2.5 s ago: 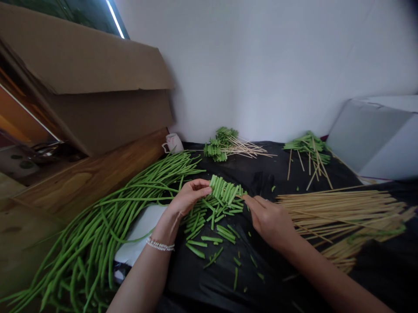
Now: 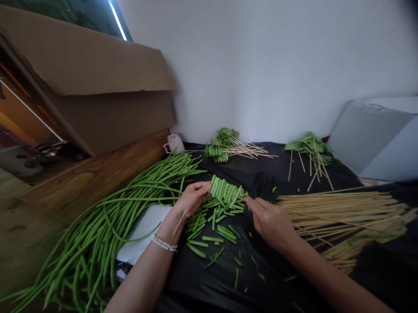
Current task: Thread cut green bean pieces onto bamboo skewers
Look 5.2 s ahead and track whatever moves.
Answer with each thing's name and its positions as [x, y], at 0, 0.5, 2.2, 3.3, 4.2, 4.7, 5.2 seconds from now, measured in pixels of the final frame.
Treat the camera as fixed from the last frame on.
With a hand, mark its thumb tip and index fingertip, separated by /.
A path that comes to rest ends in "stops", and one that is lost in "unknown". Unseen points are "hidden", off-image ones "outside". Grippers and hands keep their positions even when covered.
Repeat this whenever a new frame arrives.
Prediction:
bamboo skewer full of bean pieces: [229, 193] [230, 191] [316, 142] stops
bamboo skewer: hidden hidden [278, 208] [273, 207] [259, 195] stops
left hand: [213, 186]/[213, 185] [214, 186]/[213, 184] [198, 174]/[201, 172] [206, 185]/[205, 187] [198, 238]/[199, 197] [205, 226]/[211, 198] [219, 188]/[218, 176]
right hand: [256, 208]/[244, 199] [254, 205]/[243, 196] [320, 171]/[336, 156] [275, 204]/[274, 210] [264, 198]/[261, 200] stops

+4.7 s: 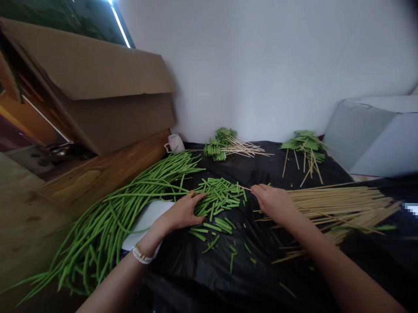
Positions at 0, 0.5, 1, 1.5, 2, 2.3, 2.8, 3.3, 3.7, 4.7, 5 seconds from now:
bamboo skewer: [252, 190] [253, 192] [251, 192] [248, 190] [245, 186] [243, 186] [243, 187] [242, 188] [240, 189] [242, 177] [240, 180]
cut green bean piece: hidden hidden hidden [219, 192] [222, 176] [221, 174] [223, 175] [224, 176] [226, 178] [235, 172] [233, 175]
left hand: [203, 219]/[209, 193] [216, 184]/[216, 173] [211, 175]/[213, 174] [225, 196]/[221, 194] [223, 180]/[223, 179] [221, 178]/[221, 175] [222, 179]/[223, 177] [223, 180]/[223, 178] [225, 182]/[225, 181] [215, 176]/[216, 179] [213, 180]/[211, 184]
right hand: [258, 193]/[255, 195] [257, 194]/[255, 197] [256, 193]/[254, 196] [256, 193]/[248, 191] [254, 191]/[245, 182] [254, 193]/[244, 182] [254, 194]/[244, 184] [253, 196]/[243, 186] [252, 198]/[242, 187] [254, 188]/[251, 184] [252, 189]/[249, 185]

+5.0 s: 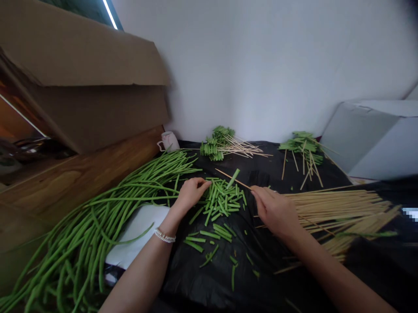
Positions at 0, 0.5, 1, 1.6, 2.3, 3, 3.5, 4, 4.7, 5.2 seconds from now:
bamboo skewer: [239, 183] [238, 183] [238, 183] [236, 186] [235, 187] [234, 190] [235, 190] [233, 193] [239, 184] [235, 186]
cut green bean piece: [233, 178] [232, 179] [232, 179] [230, 183] [230, 184] [228, 186] [229, 185] [230, 189] [237, 180] [233, 183]
cut green bean piece: hidden hidden [219, 193] [210, 174] [212, 176] [213, 177] [215, 178] [226, 188] [233, 180] [230, 182]
left hand: [211, 183]/[209, 187] [223, 194]/[222, 196] [222, 193]/[221, 192] [210, 176]/[212, 173] [212, 179]/[214, 177] [212, 179]/[212, 177] [215, 181]/[214, 180] [225, 188]/[223, 188] [219, 194]/[222, 193] [212, 177]/[213, 175]
right hand: [254, 194]/[250, 189] [254, 194]/[249, 190] [253, 195]/[249, 190] [253, 198]/[246, 192] [254, 199]/[246, 196] [250, 202]/[242, 198] [253, 202]/[244, 197] [251, 203]/[241, 198] [255, 196]/[249, 191] [253, 199]/[245, 192]

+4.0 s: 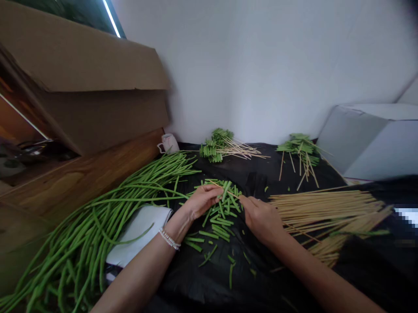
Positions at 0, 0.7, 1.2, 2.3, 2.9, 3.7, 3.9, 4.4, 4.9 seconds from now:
bamboo skewer: [231, 194] [237, 184] [233, 187] [233, 189] [233, 188] [233, 189] [232, 189] [232, 191] [231, 194]
cut green bean piece: [228, 190] [235, 181] [232, 184] [230, 186] [230, 185] [230, 187] [229, 187] stops
cut green bean piece: [225, 189] [231, 181] [228, 183] [227, 185] [227, 184] [227, 186] [226, 186] stops
cut green bean piece: hidden hidden [210, 177] [211, 177] [208, 176] [211, 177] [210, 177] [213, 180] [222, 188]
left hand: [223, 189]/[221, 189] [218, 195]/[221, 194] [211, 179]/[212, 176] [210, 180]/[210, 177] [208, 178]/[207, 175] [210, 181]/[209, 177] [210, 181]/[208, 178] [213, 184]/[212, 181] [221, 190]/[219, 189]
right hand: [248, 204]/[239, 199] [253, 196]/[246, 191] [251, 200]/[243, 193] [250, 201]/[241, 195] [250, 201]/[242, 194] [250, 201]/[242, 195] [250, 201]/[241, 195] [250, 203]/[242, 197] [247, 204]/[239, 199]

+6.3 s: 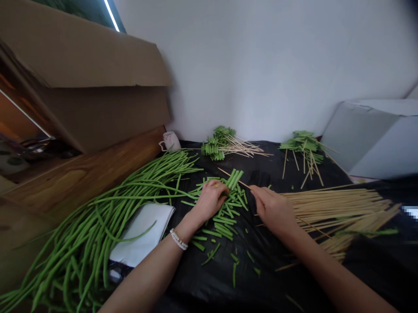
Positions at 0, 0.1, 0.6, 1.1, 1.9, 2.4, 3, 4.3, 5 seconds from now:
bamboo skewer: [239, 182] [239, 182] [236, 184] [236, 186] [235, 187] [235, 187] [234, 189] [242, 180] [237, 185]
cut green bean piece: [238, 178] [238, 178] [235, 182] [234, 184] [233, 183] [233, 184] [233, 185] [240, 177] [235, 182]
cut green bean piece: [234, 177] [235, 177] [231, 181] [231, 183] [230, 182] [231, 183] [229, 185] [237, 176] [232, 181]
cut green bean piece: [231, 177] [232, 176] [228, 180] [227, 182] [227, 182] [227, 183] [226, 184] [235, 175] [229, 180]
cut green bean piece: hidden hidden [212, 173] [212, 173] [212, 173] [213, 173] [214, 175] [231, 174] [226, 179]
left hand: [226, 197]/[231, 195] [227, 196]/[231, 194] [213, 176]/[212, 173] [213, 176]/[212, 173] [211, 175]/[211, 173] [213, 177]/[211, 174] [213, 178]/[211, 176] [227, 193]/[233, 190] [210, 174]/[210, 172]
right hand: [255, 194]/[248, 189] [255, 194]/[249, 188] [252, 197]/[246, 192] [252, 198]/[245, 192] [252, 198]/[245, 192] [252, 199]/[245, 193] [251, 200]/[243, 196] [256, 192]/[250, 189] [253, 196]/[246, 192]

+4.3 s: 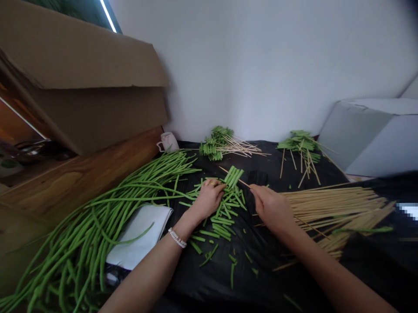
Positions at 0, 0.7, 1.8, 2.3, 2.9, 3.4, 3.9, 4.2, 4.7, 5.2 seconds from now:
bamboo skewer: [240, 180] [235, 185] [233, 188] [232, 190] [232, 191] [232, 191] [236, 184] [231, 192] [234, 189] [234, 187]
cut green bean piece: [238, 177] [233, 182] [231, 186] [230, 186] [231, 188] [230, 188] [235, 181] [228, 188] [231, 186] [233, 185]
cut green bean piece: [235, 177] [230, 181] [228, 185] [227, 186] [227, 187] [227, 187] [232, 180] [226, 188] [228, 186] [230, 184]
cut green bean piece: [233, 176] [227, 180] [225, 184] [224, 185] [224, 186] [224, 186] [229, 179] [222, 187] [225, 185] [227, 183]
cut green bean piece: [229, 175] [224, 179] [222, 184] [221, 183] [222, 184] [221, 184] [227, 178] [220, 185] [222, 184] [224, 182]
cut green bean piece: hidden [206, 174] [210, 175] [211, 176] [212, 176] [214, 177] [224, 175] [216, 183] [205, 172] hidden
left hand: [225, 193]/[231, 190] [208, 175]/[208, 173] [210, 178]/[213, 175] [211, 178]/[213, 176] [213, 181]/[213, 178] [215, 183]/[215, 181] [205, 173]/[206, 173] [218, 182]/[216, 180] [208, 175]/[205, 175] [210, 190]/[206, 190]
right hand: [253, 192]/[248, 189] [250, 196]/[244, 192] [250, 200]/[242, 195] [249, 201]/[241, 198] [249, 202]/[241, 198] [249, 202]/[241, 198] [252, 196]/[246, 194] [247, 201]/[239, 199] [249, 200]/[242, 197] [249, 198]/[244, 196]

